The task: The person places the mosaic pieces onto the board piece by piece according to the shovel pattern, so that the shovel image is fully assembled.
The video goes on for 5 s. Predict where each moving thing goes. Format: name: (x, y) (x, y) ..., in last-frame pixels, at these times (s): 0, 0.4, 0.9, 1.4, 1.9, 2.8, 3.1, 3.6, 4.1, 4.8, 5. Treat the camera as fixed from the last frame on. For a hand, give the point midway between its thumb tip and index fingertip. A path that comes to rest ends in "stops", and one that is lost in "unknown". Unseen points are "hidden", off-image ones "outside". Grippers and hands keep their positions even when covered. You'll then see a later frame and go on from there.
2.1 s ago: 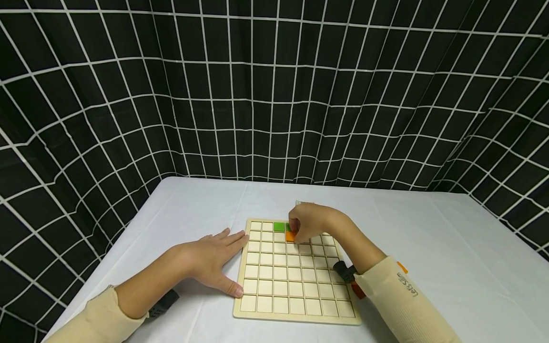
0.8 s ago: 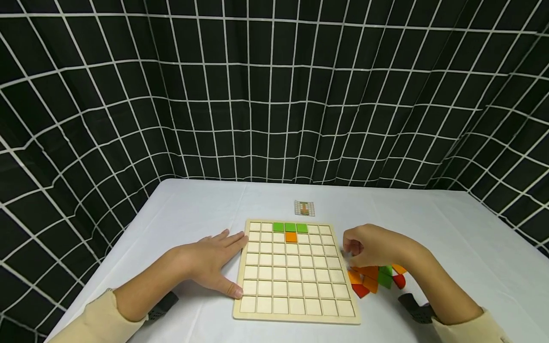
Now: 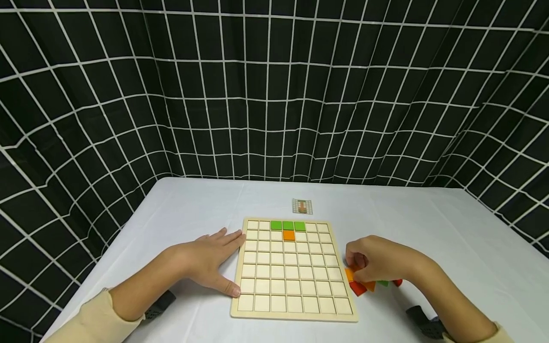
orange square tile: (349, 274) (348, 266) (349, 267) (347, 262) (339, 256) (312, 250) (300, 250) (298, 249) (290, 245) stops
right hand: (357, 275) (356, 272) (356, 272) (356, 268) (346, 263) (322, 253) (316, 249) (308, 254) (303, 248) (296, 250) (299, 251)

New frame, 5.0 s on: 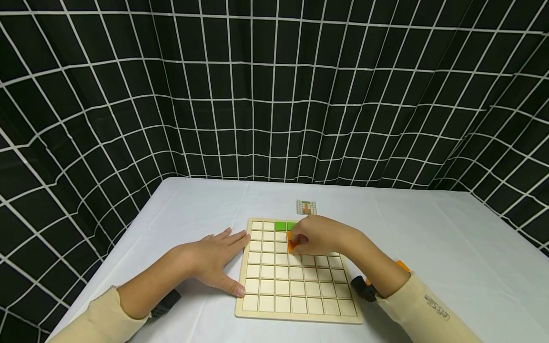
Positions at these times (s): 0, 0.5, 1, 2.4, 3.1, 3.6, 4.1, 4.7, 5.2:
orange square tile: (362, 261) (362, 261) (362, 261) (355, 258) (349, 256) (340, 258) (326, 259) (308, 257) (298, 256)
right hand: (304, 252) (331, 259) (367, 265) (360, 266) (354, 262) (345, 262) (332, 261) (315, 260) (306, 259)

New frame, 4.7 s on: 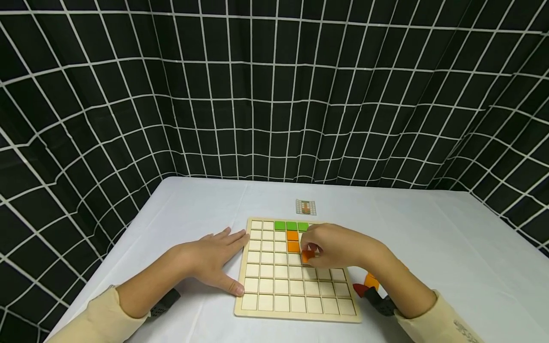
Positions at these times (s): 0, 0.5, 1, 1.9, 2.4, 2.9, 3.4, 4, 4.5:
orange square tile: (307, 256) (297, 255) stops
orange square tile: hidden hidden hidden hidden (372, 258) (372, 258) (372, 258) (366, 264) (357, 267)
right hand: (314, 260) (305, 258) (305, 260) (328, 266) (371, 261) (381, 262) (378, 264) (373, 268) (362, 273)

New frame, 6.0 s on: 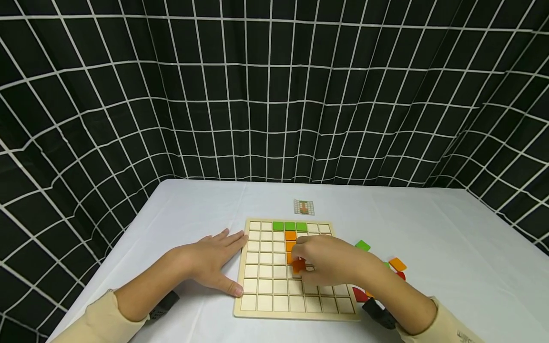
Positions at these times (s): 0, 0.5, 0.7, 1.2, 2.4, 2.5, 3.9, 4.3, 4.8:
orange square tile: (298, 266) (284, 270) (282, 271) stops
orange square tile: hidden hidden hidden hidden hidden hidden hidden (380, 296) (370, 263)
orange square tile: (371, 276) (371, 276) (371, 276) (371, 276) (371, 276) (371, 276) (371, 276) (366, 277) (363, 254)
right hand: (304, 271) (293, 274) (290, 276) (286, 276) (297, 284) (299, 286) (377, 289) (372, 287) (371, 267)

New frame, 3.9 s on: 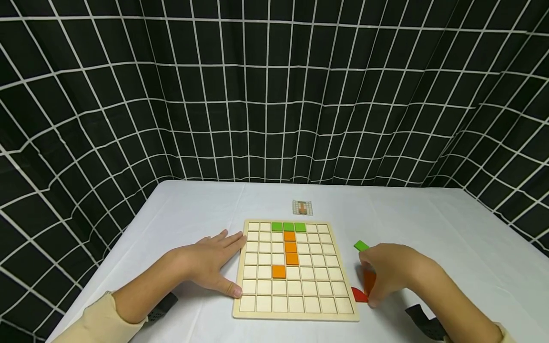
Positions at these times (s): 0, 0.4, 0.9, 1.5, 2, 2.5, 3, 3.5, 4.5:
orange square tile: hidden (378, 295) (368, 263) (364, 255) (356, 256) (341, 260) (332, 261) (319, 262) (296, 273)
orange square tile: (369, 279) (364, 276) (361, 254) stops
right hand: (375, 288) (371, 286) (370, 267) (367, 262) (356, 264) (346, 268) (336, 270) (325, 271) (303, 279)

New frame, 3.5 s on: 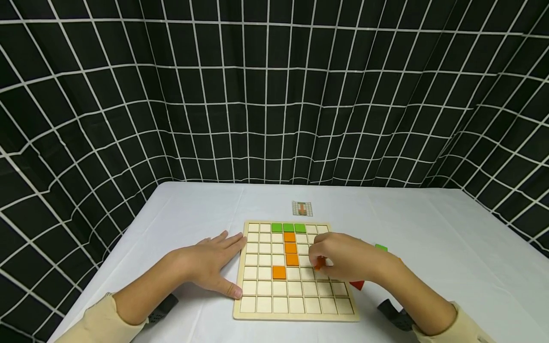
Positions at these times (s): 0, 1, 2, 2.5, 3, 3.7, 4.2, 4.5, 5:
orange square tile: (319, 263) (296, 274) stops
right hand: (325, 271) (303, 280) (297, 278) (298, 279) (316, 299) (361, 260) (369, 261) (376, 261) (364, 267)

